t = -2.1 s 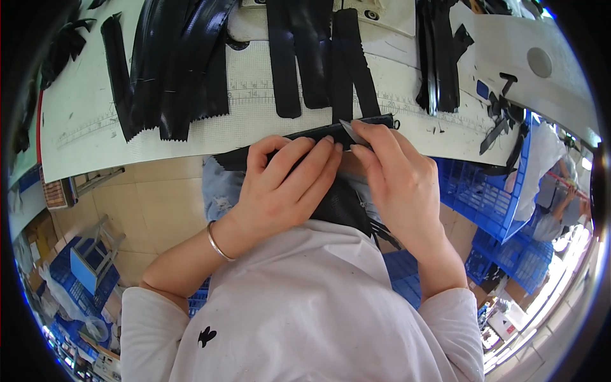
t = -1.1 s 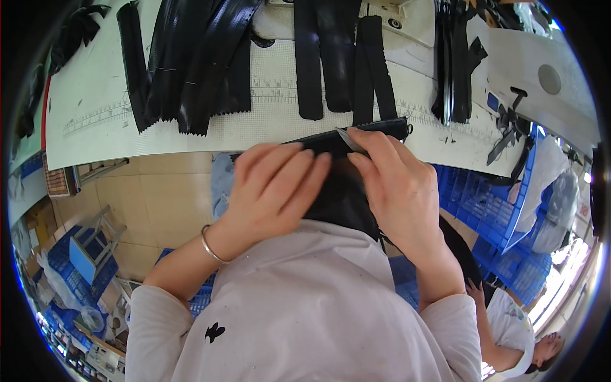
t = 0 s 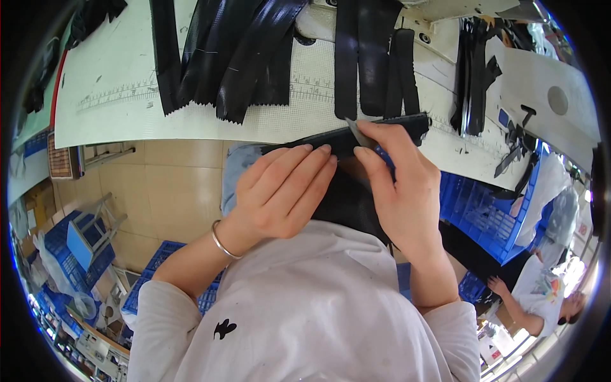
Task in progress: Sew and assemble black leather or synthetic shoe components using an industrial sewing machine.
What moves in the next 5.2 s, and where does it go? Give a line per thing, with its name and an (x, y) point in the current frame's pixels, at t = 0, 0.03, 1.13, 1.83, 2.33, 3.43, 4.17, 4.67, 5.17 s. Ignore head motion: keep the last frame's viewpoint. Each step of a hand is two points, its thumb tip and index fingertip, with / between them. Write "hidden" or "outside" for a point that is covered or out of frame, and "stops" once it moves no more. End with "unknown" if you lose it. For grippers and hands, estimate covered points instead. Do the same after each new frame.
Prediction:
blue-handled thread snips: (368, 141) (370, 141) (362, 135) (473, 132) (447, 167) (530, 149) (506, 171) (487, 238) (496, 222)
black zipper: (342, 139) (342, 139) (343, 127) (362, 144) (411, 136) (407, 123) (415, 120) (286, 70) (359, 133)
black leather strip: hidden hidden hidden hidden (411, 129) (461, 122) (458, 59) stops
left hand: (315, 178)/(324, 159) (315, 178)/(324, 158) (312, 165)/(319, 149) (332, 163)/(350, 135) (410, 132)/(401, 139) (402, 97)/(405, 80) (404, 123)/(396, 117) (281, 50)/(300, 46) (355, 128)/(352, 124)
right hand: (363, 151)/(370, 130) (364, 150)/(370, 129) (363, 148)/(363, 125) (452, 132)/(464, 112) (401, 163)/(411, 152) (505, 135)/(503, 116) (463, 149)/(459, 141) (475, 224)/(468, 225) (447, 317)/(443, 318)

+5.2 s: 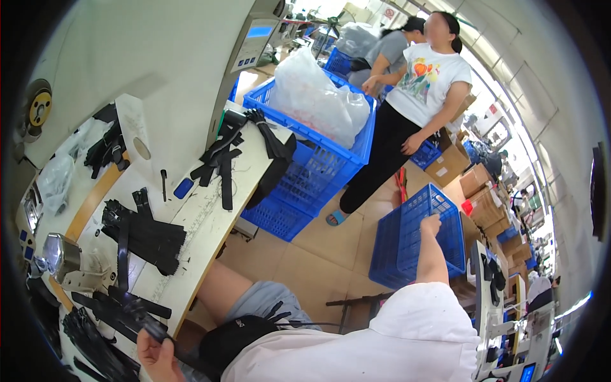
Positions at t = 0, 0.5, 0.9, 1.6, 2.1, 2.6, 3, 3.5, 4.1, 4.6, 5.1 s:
blue-handled thread snips: (276, 213) (242, 213) (210, 213) (180, 207) stops
black zipper: (162, 336) (188, 315) (183, 334) (177, 299) (163, 322) (140, 323) (131, 317) (115, 312) (97, 302) (100, 305) (97, 299)
black leather strip: hidden hidden hidden hidden (121, 319) (147, 325) (136, 320) (119, 315) (102, 306) (104, 308) (101, 303)
left hand: (158, 338)/(156, 339) (198, 327)/(193, 333) (175, 320)/(176, 319) (115, 305)/(104, 303) (99, 314)/(94, 311) (106, 315)/(98, 304) (101, 311)/(93, 300) (73, 291)/(71, 282) (50, 269)/(53, 263) (51, 269)/(53, 263) (82, 295)/(85, 297)
right hand: (424, 215)/(425, 218) (185, 317)/(176, 296) (195, 220)/(198, 216) (168, 285)/(174, 286) (154, 315)/(150, 310) (127, 307)/(124, 301) (126, 306)/(125, 302) (99, 293)/(103, 292) (71, 274)/(77, 277) (73, 275)/(78, 275) (123, 314)/(126, 311)

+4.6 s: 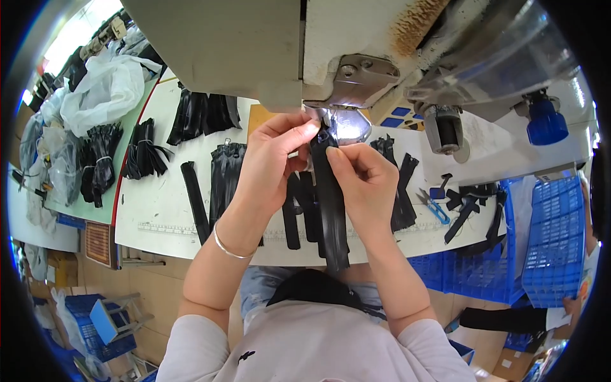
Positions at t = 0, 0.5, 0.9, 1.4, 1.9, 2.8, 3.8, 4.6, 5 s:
black zipper: (329, 201) (321, 187) (321, 189) (320, 190) (322, 168) (318, 143) (244, 161) (180, 189) (180, 189)
black leather strip: (360, 186) (360, 186) (360, 186) (360, 186) hidden hidden (359, 183) (357, 239) (330, 243)
black leather strip: (330, 206) (322, 194) (322, 196) (320, 196) (320, 174) (316, 149) (241, 167) hidden hidden
left hand: (312, 123)/(316, 121) (319, 174)/(315, 175) (318, 173)/(319, 176) (318, 170)/(317, 171) (317, 146)/(317, 149) (313, 114)/(312, 120) (239, 174)/(251, 151) (208, 211)/(202, 200) (310, 224)/(312, 221)
right hand: (331, 154)/(333, 159) (326, 220)/(327, 219) (326, 225)/(329, 227) (324, 225)/(327, 227) (326, 186)/(331, 193) (328, 143)/(327, 153) (382, 180)/(380, 164) (357, 229)/(359, 228) (337, 245)/(340, 246)

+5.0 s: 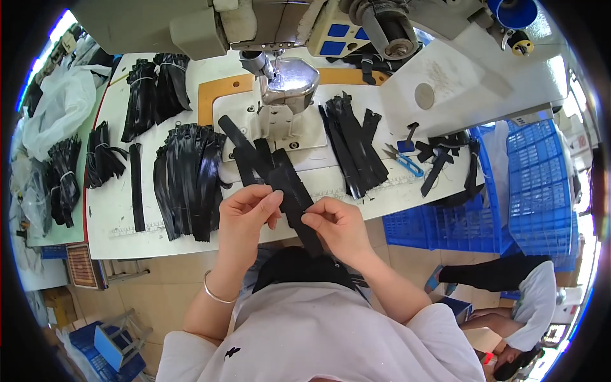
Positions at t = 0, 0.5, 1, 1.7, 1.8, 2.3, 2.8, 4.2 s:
black leather strip: (298, 212) (287, 189) (315, 193) (354, 198) (362, 214) (380, 256) (367, 256) (296, 213)
black zipper: hidden hidden (354, 151) (356, 181) (365, 201) (376, 249) (366, 249) (296, 207)
left hand: (273, 194)/(274, 191) (266, 176)/(263, 167) (326, 167)/(334, 156) (348, 169)/(341, 169) (358, 191)/(348, 188) (366, 238)/(359, 237) (361, 228)/(362, 221) (277, 177)/(275, 166)
right hand: (307, 213)/(309, 214) (350, 118)/(356, 110) (350, 117)/(351, 120) (372, 157)/(363, 154) (381, 164)/(369, 160) (421, 286)/(423, 285) (362, 236)/(363, 227) (304, 210)/(307, 201)

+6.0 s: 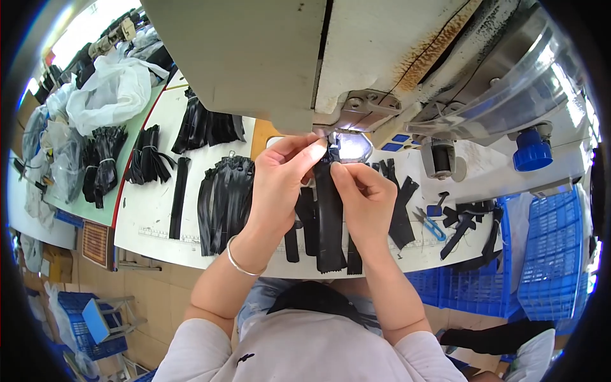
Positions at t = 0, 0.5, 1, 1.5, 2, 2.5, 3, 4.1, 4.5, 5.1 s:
black leather strip: (329, 210) (330, 213) (321, 209) (322, 214) (323, 196) (320, 195) (323, 171) hidden hidden hidden
black zipper: (329, 205) (330, 208) (322, 205) (322, 209) (326, 193) (324, 192) (327, 168) hidden hidden hidden
black zipper: hidden hidden hidden hidden hidden hidden hidden hidden (380, 230) (330, 242)
left hand: (320, 146)/(321, 140) (318, 143)/(321, 138) (322, 183)/(317, 190) (325, 186)/(322, 188) (323, 179)/(321, 178) (319, 179)/(317, 178) (318, 141)/(318, 147) (204, 209)/(195, 193) (364, 247)/(382, 226) (328, 236)/(327, 233)
right hand: (336, 169)/(332, 173) (335, 173)/(333, 175) (326, 240)/(327, 238) (328, 247)/(329, 244) (331, 213)/(333, 213) (328, 213)/(329, 212) (333, 171)/(330, 176) (382, 186)/(384, 173) (390, 184)/(394, 187) (338, 252)/(345, 253)

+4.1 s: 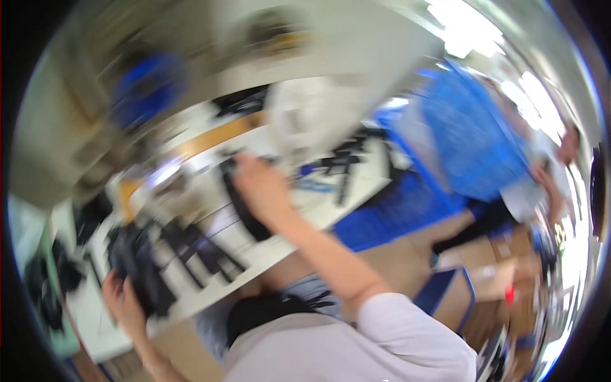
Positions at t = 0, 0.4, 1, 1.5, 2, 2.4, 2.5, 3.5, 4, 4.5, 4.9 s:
black zipper: hidden (263, 217) (220, 253) (205, 248) (187, 266) (170, 281) (163, 288) (230, 265) (203, 240) (194, 234) (195, 228)
black leather strip: hidden hidden hidden hidden hidden (206, 258) (201, 272) (237, 272) (208, 247) (198, 239) (199, 234)
left hand: (125, 281)/(112, 271) (260, 240)/(262, 213) (214, 249)/(216, 246) (156, 229)/(151, 224) (146, 206)/(132, 192) (131, 243)/(118, 232) (147, 265)/(135, 248) (203, 246)/(197, 230) (163, 198)/(165, 189) (153, 176)/(157, 171) (156, 181)/(159, 173)
right hand: (245, 177)/(243, 165) (246, 173)/(254, 172) (231, 258)/(240, 255) (223, 285)/(227, 280) (214, 298)/(208, 283) (216, 281)/(217, 273) (213, 288)/(210, 275) (225, 250)/(224, 244) (186, 212)/(191, 211) (171, 192)/(179, 195) (173, 191)/(181, 194)

